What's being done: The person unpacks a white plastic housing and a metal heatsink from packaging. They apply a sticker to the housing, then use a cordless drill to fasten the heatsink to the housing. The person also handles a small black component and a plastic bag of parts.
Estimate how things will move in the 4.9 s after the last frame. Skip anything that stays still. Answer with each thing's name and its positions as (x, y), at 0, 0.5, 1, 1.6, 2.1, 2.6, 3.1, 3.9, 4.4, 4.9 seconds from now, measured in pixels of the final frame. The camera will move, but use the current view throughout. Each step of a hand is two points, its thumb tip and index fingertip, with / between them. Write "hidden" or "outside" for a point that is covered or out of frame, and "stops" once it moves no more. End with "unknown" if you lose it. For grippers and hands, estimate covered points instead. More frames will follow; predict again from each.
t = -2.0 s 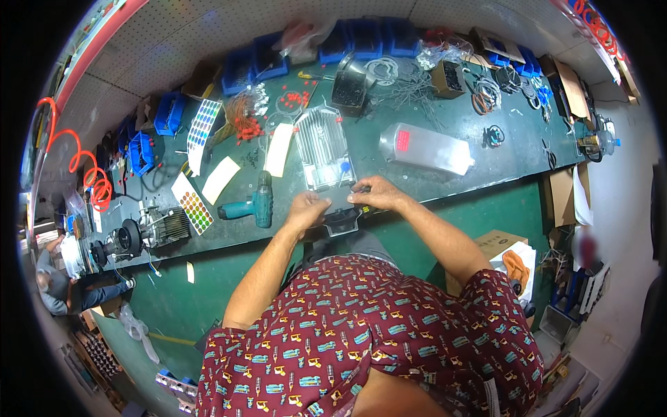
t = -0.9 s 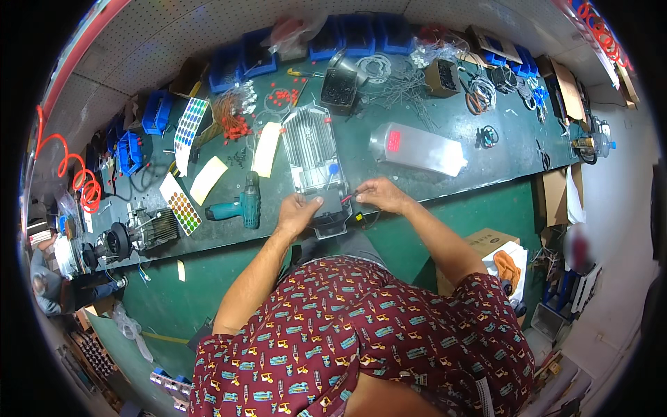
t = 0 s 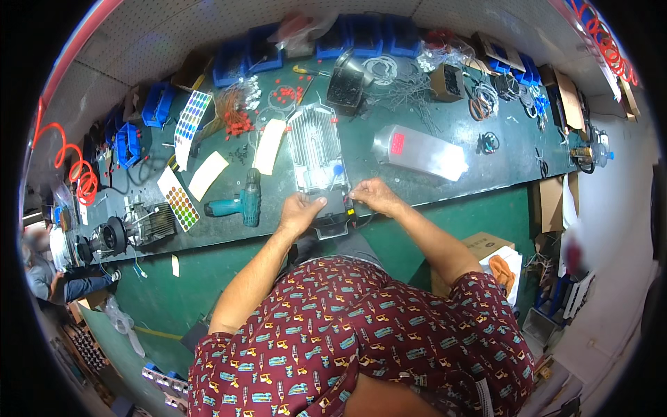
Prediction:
teal cordless drill: (244, 203) (244, 203) (244, 203) (244, 203) (244, 203) (244, 203) (249, 203) (244, 258) (235, 258) (253, 229)
left hand: (323, 201)/(311, 206) (327, 203)/(313, 207) (325, 202)/(310, 208) (322, 201)/(308, 207) (322, 202)/(309, 208) (283, 206)/(275, 204) (237, 209)/(243, 186) (264, 270)/(256, 256) (253, 272)/(246, 256) (261, 245)/(257, 223)
right hand: (350, 196)/(354, 199) (350, 197)/(359, 202) (351, 196)/(354, 198) (351, 195)/(351, 197) (349, 196)/(351, 198) (367, 167)/(364, 162) (375, 170)/(373, 161) (344, 183)/(340, 175) (338, 192)/(332, 188) (329, 192)/(317, 185)

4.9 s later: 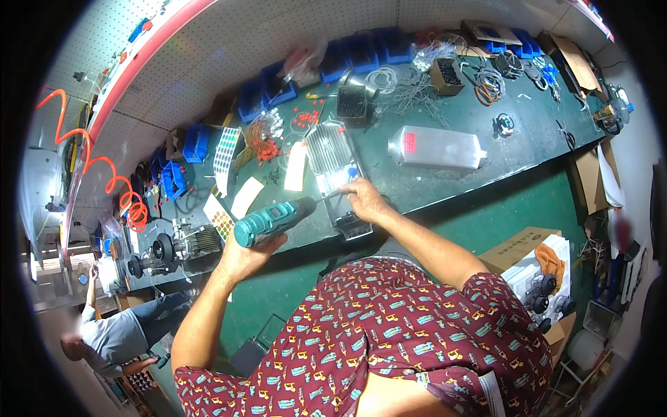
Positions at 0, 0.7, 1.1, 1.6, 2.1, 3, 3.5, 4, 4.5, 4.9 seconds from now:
teal cordless drill: (271, 221) (301, 187) (307, 184) (259, 196) (286, 223) stops
white housing cover with red sticker: (438, 147) (438, 147) (438, 147) (438, 147) (438, 147) (438, 147) (438, 147) (438, 147) (435, 153) (377, 142)
left hand: (283, 239)/(279, 222) (301, 209)/(295, 195) (305, 209)/(298, 194) (265, 214)/(260, 189) (282, 239)/(274, 219) (320, 201)/(311, 198) (340, 209)/(315, 198) (365, 182)/(353, 157) (395, 144)/(385, 146) (329, 81)/(328, 82)
right hand: (351, 196)/(340, 192) (349, 223)/(344, 214) (350, 226)/(345, 215) (362, 218)/(353, 212) (384, 216)/(386, 211) (393, 217)/(398, 198) (370, 199)/(373, 197) (430, 160)/(430, 159) (483, 159)/(480, 161) (430, 205)/(431, 206)

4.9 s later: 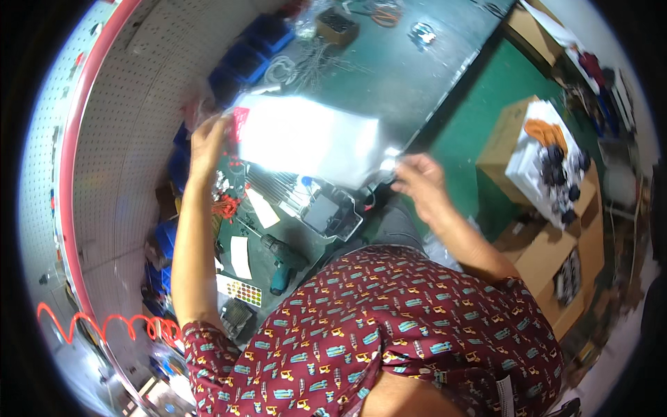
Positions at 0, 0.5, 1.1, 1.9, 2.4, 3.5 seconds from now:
white housing cover with red sticker: (307, 141) (294, 192) (295, 188) (302, 186) (309, 183) (304, 186)
left hand: (227, 118)/(228, 117) (232, 143)/(236, 145) (238, 138)/(241, 141) (252, 135)/(261, 135) (261, 132)/(267, 134) (235, 205)/(228, 198)
right hand: (398, 164)/(400, 163) (349, 232)/(355, 229) (350, 228)/(352, 228) (356, 227)/(355, 229) (363, 226)/(362, 227) (364, 242)/(364, 240)

